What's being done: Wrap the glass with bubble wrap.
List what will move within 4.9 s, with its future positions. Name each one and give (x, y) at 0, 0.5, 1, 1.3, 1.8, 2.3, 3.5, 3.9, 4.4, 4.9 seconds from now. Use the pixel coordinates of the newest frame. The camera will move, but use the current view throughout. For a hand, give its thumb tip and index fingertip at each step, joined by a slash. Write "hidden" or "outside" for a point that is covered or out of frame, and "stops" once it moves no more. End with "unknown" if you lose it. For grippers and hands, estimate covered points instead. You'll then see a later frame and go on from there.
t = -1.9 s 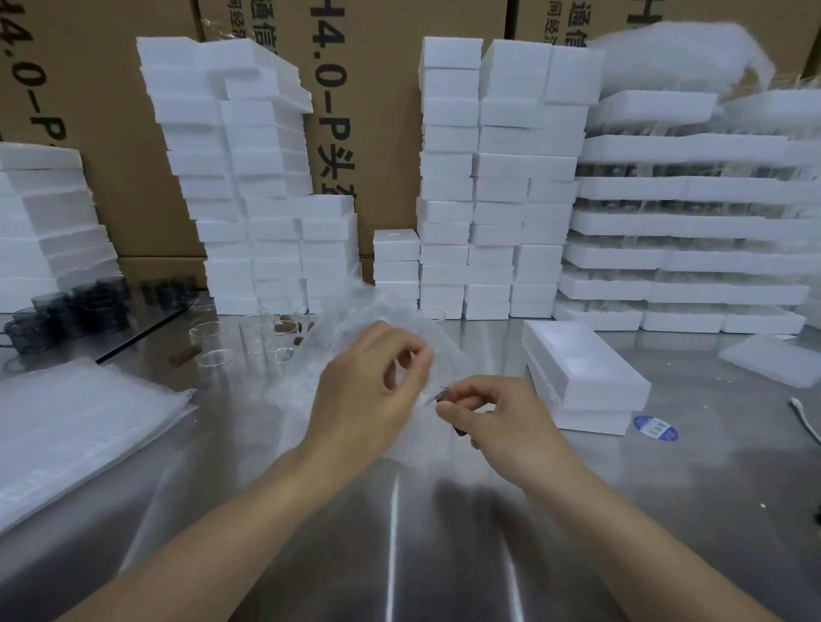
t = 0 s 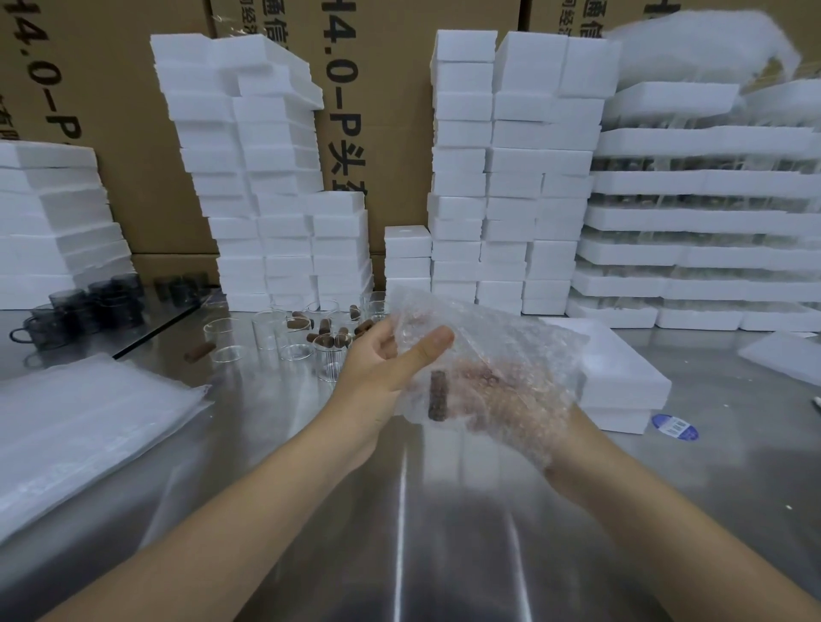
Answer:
glass cup with wooden handle: (430, 365) (412, 359) (430, 385) (428, 387) (421, 392) (430, 402) (416, 407) (416, 408) (450, 403) (451, 398)
bubble wrap pouch: (485, 368) (458, 346) (466, 366) (443, 374) (438, 388) (435, 403) (420, 414) (418, 417) (453, 405) (457, 405)
left hand: (450, 324)/(426, 307) (423, 318)/(421, 321) (455, 346)/(432, 366) (439, 338)/(453, 365) (428, 339)/(436, 342) (439, 351)/(455, 365) (422, 354)/(440, 358) (427, 357)/(439, 366) (459, 383)/(464, 367) (463, 395)/(454, 360)
right hand: (470, 382)/(459, 374) (460, 352)/(546, 270) (498, 358)/(483, 340) (473, 380)/(465, 379) (450, 402)/(462, 332) (449, 430)/(465, 435) (433, 427)/(454, 357) (433, 422)/(437, 373) (480, 408)/(450, 378) (526, 369)/(512, 343)

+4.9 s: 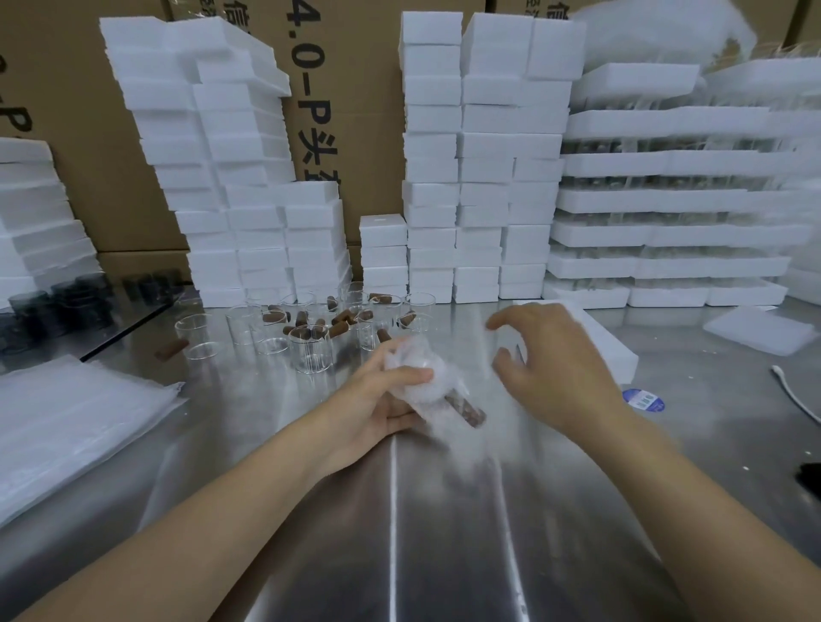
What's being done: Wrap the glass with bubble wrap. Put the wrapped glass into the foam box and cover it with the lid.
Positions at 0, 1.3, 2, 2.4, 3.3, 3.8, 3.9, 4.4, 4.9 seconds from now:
glass cup with wooden handle: (426, 382) (403, 375) stops
bubble wrap pouch: (432, 389) (401, 372) (402, 372) (404, 371) (396, 373) stops
white foam box base: (603, 344) (423, 411) (418, 411) (414, 412) (410, 412) (413, 412) (414, 412) (427, 410) (428, 413)
white foam box lid: (565, 392) (565, 392) (565, 392) (565, 392) (565, 392) (565, 392) (565, 392) (565, 392) (473, 298)
left hand: (437, 379)/(429, 345) (412, 393)/(397, 349) (410, 382)/(403, 339) (399, 374)/(399, 332) (366, 391)/(367, 394) (355, 386)/(376, 401) (353, 389)/(377, 406) (364, 383)/(376, 399) (361, 339)/(374, 305)
right hand: (499, 350)/(485, 326) (469, 411)/(459, 403) (452, 392)/(434, 355) (453, 391)/(443, 368) (457, 391)/(440, 367) (455, 389)/(441, 365) (454, 389)/(440, 365) (505, 355)/(505, 326) (520, 337)/(515, 321)

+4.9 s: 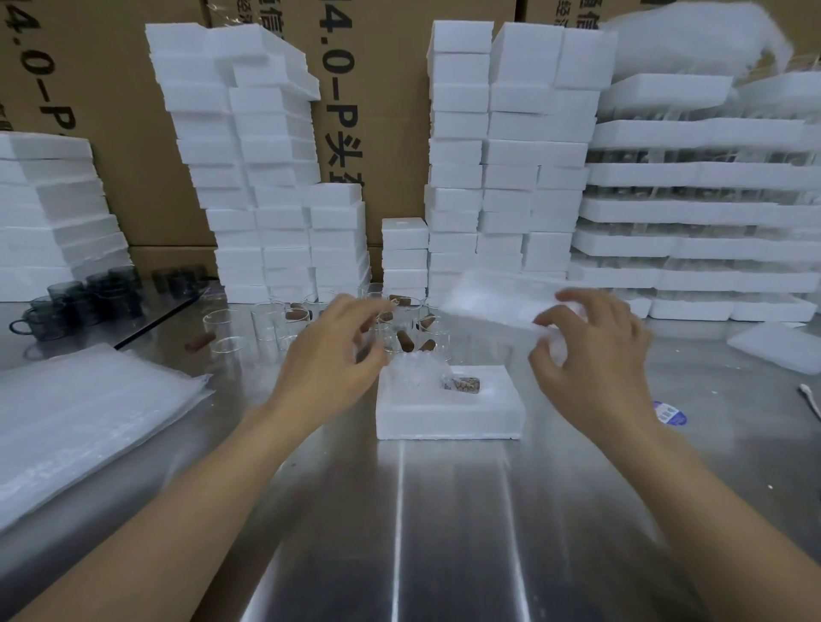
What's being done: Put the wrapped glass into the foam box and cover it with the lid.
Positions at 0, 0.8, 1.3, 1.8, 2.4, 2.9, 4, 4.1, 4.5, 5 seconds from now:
white foam box lid: (511, 305) (451, 294) (448, 350) (445, 365) (451, 370) (457, 365) (457, 352) (455, 351) (458, 340) (449, 353)
left hand: (384, 340)/(398, 307) (398, 327)/(383, 272) (397, 322)/(380, 350) (396, 332)/(372, 359) (407, 345)/(373, 368) (409, 340)/(410, 363) (419, 335)/(429, 339) (415, 329)/(428, 335) (408, 346)/(416, 313) (409, 340)/(417, 345)
right hand: (542, 344)/(537, 328) (514, 315)/(531, 268) (515, 325)/(506, 328) (510, 344)/(504, 360) (507, 351)/(501, 371) (514, 361)/(501, 366) (509, 362)/(483, 346) (508, 364)/(484, 339) (506, 347)/(487, 333) (498, 357)/(482, 346)

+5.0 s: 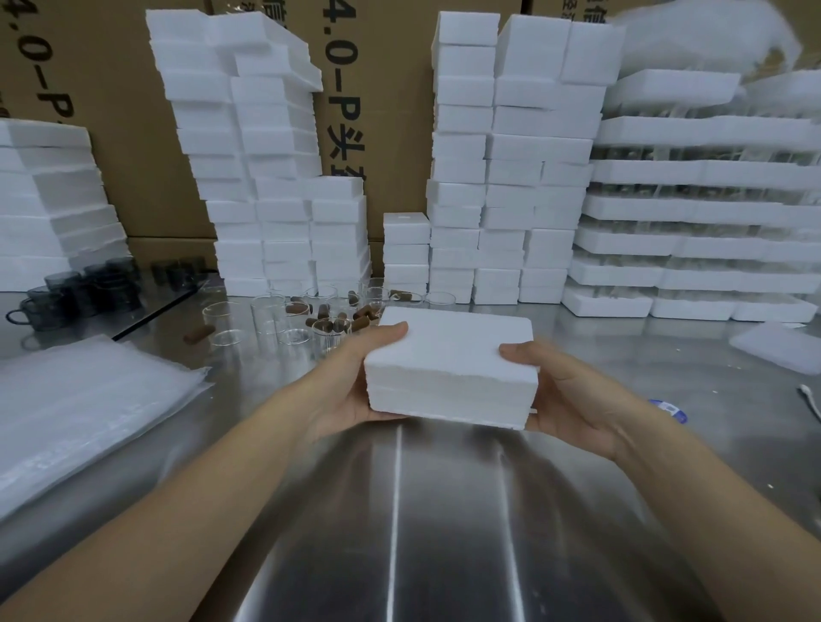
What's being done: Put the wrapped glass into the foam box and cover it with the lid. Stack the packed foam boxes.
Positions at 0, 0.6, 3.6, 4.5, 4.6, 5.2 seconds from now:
white foam box base: (449, 405) (435, 362) hidden (407, 196) stops
white foam box lid: (452, 349) (446, 321) hidden (407, 183) stops
left hand: (411, 335)/(419, 340) (400, 308)/(364, 292) unknown
right hand: (501, 353)/(484, 342) (498, 331)/(492, 331) unknown

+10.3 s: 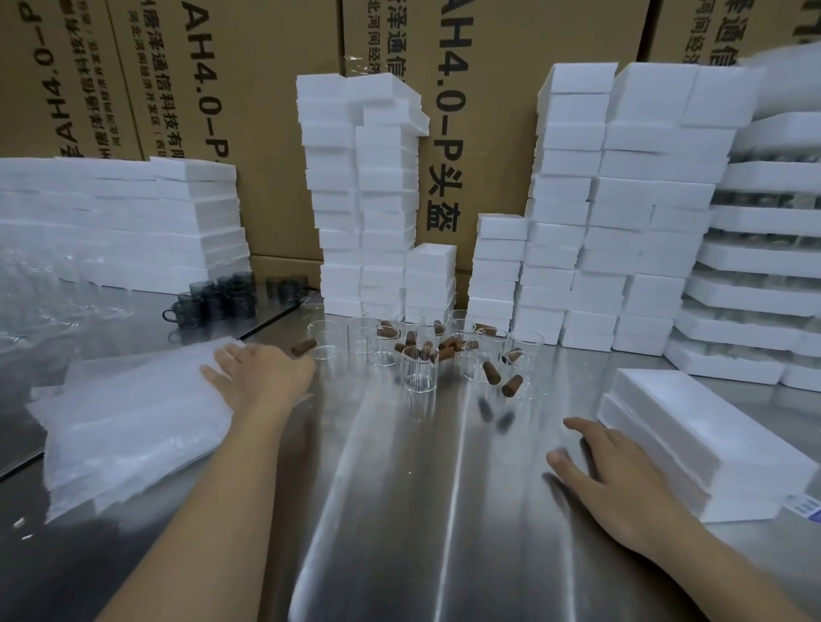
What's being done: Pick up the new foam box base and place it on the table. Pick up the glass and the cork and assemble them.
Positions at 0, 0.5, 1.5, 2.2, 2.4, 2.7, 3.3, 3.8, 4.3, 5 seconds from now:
bubble wrap pouch: hidden (273, 392) (307, 391) (336, 421) (338, 421) (541, 415) (439, 453) (393, 386) (455, 449) (360, 415)
left hand: (303, 355)/(245, 355) (281, 376)/(248, 365) (408, 374)/(430, 346) (439, 422)/(419, 421) (433, 421)/(418, 427) (502, 350)/(489, 361) (385, 404)/(376, 414) (391, 333)/(376, 331) (495, 420)/(498, 423) (362, 381)/(366, 379)
right hand: (553, 451)/(565, 422) (552, 455)/(563, 423) (550, 456)/(559, 426) (550, 457)/(555, 432) (550, 457)/(556, 433) (553, 461)/(561, 459) (550, 458)/(553, 434) (550, 457)/(553, 436) stops

